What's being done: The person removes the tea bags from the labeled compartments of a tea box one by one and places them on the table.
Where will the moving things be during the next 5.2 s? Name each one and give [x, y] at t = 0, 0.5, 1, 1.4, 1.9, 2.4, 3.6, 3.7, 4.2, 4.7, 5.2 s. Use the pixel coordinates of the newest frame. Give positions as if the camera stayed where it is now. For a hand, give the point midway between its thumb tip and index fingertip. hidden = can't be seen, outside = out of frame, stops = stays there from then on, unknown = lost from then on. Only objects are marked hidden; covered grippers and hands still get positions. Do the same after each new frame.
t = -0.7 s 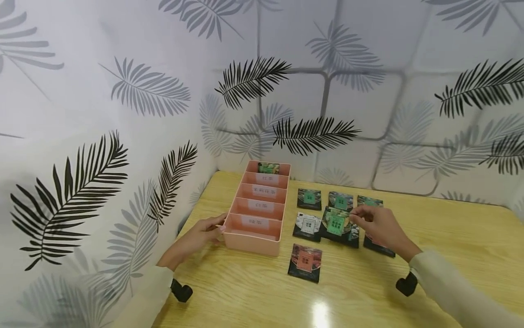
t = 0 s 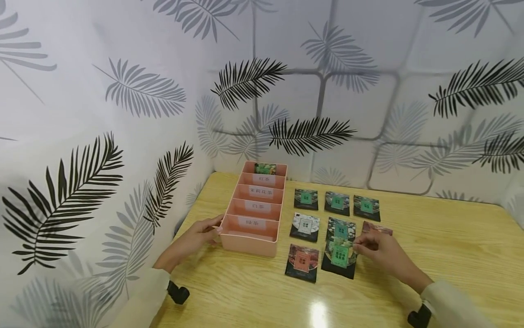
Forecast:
green tea bag packet: [340, 256] [338, 267] stops
right hand: [346, 239] [344, 248] [343, 247] [341, 232] [327, 209] [304, 194] [275, 169] stops

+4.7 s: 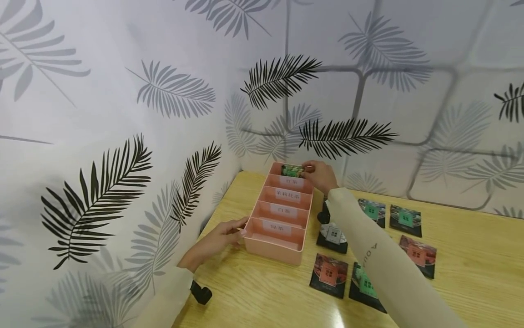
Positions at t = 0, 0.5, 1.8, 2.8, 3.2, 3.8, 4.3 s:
green tea bag packet: [292, 171] [292, 172] [321, 174] [364, 216] [382, 239] [409, 272] [420, 297]
right hand: [299, 169] [299, 171] [331, 170] [373, 205] [392, 222] [415, 248] [422, 269]

